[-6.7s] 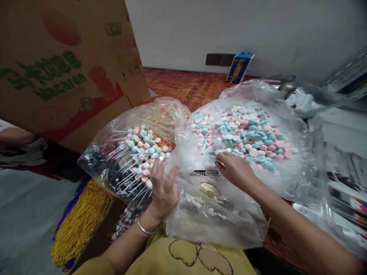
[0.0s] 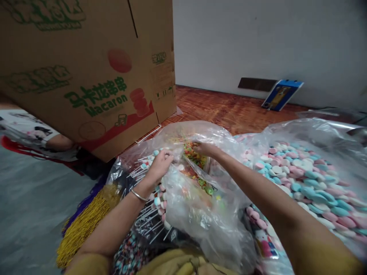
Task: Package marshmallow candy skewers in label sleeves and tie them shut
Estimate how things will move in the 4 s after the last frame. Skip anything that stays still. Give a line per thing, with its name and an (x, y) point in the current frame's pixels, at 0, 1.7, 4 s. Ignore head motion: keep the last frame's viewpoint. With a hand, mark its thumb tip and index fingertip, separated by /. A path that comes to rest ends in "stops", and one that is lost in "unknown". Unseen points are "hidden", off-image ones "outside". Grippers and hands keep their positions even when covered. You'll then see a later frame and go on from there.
clear plastic bag for candy rings: (204, 206) (204, 208) (193, 205)
left hand: (174, 157)/(174, 157) (172, 160)/(171, 145) (163, 164)/(165, 147)

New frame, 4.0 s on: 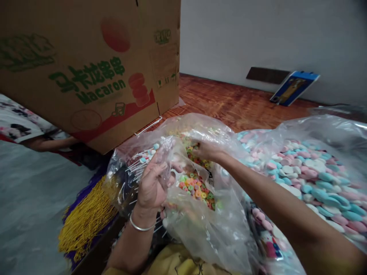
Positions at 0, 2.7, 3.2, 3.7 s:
right hand: (191, 153)/(190, 150) (295, 195)/(290, 194) (363, 236)/(359, 232) outside/(320, 267)

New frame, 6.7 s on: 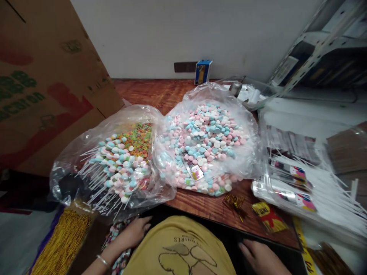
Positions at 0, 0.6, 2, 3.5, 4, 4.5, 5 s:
large plastic bag of marshmallows: (209, 141) (208, 136) (206, 145) (212, 135) stops
left hand: (151, 228)/(158, 226) (187, 161)/(190, 158) (188, 124)/(196, 117) (191, 151)/(193, 150) (187, 138)/(190, 141) (185, 133)/(189, 134) (183, 138)/(186, 139)

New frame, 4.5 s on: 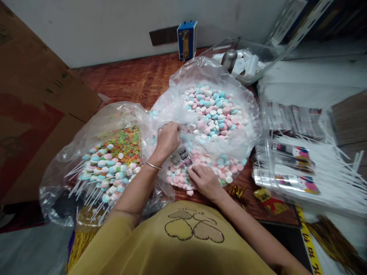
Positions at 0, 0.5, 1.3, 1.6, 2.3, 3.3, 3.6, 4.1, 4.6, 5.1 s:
large plastic bag of marshmallows: (206, 126) (206, 128) (204, 131) (207, 134) (207, 134) (214, 132) stops
stack of printed label sleeves: (183, 157) (183, 157) (183, 157) (183, 157) (183, 157) (218, 198) (219, 201) (223, 181) (211, 201) (192, 115)
left hand: (176, 131)/(180, 131) (174, 137)/(178, 137) (187, 142)/(191, 141) (192, 115)/(192, 119) (187, 152)/(177, 150) (205, 166)/(206, 154) (222, 200)/(235, 199) (223, 189)/(223, 188) (212, 213)/(212, 217) (182, 122)/(184, 122)
right hand: (189, 176)/(188, 171) (199, 155)/(200, 140) (206, 150)/(204, 139) (225, 128)/(216, 122) (210, 176)/(210, 176) (232, 202)/(231, 198) (230, 199)/(228, 199) (238, 192)/(237, 184) (218, 201)/(215, 202) (210, 147)/(211, 141)

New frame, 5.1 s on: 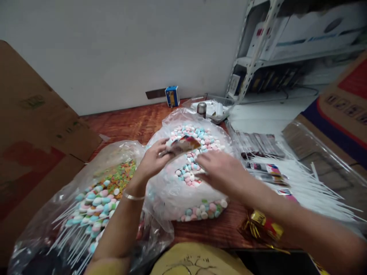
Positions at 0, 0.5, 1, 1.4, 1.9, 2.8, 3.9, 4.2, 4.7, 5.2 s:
stack of printed label sleeves: (181, 146) (165, 121) (138, 117) (140, 118) (141, 122) (125, 145) (148, 148) (181, 154) (188, 159) (185, 185)
left hand: (172, 152)/(175, 152) (164, 130)/(163, 132) (149, 119)/(146, 125) (149, 122)/(147, 124) (148, 126)/(145, 129) (137, 151)/(135, 151) (152, 154)/(152, 153) (185, 163)/(183, 164) (192, 168)/(189, 168) (185, 194)/(185, 190)
right hand: (196, 170)/(196, 165) (202, 115)/(205, 115) (215, 79)/(214, 87) (199, 109)/(203, 119) (208, 125)/(210, 120) (213, 127)/(217, 136) (206, 129)/(202, 134) (215, 168)/(216, 175) (210, 182)/(205, 169) (206, 205)/(195, 197)

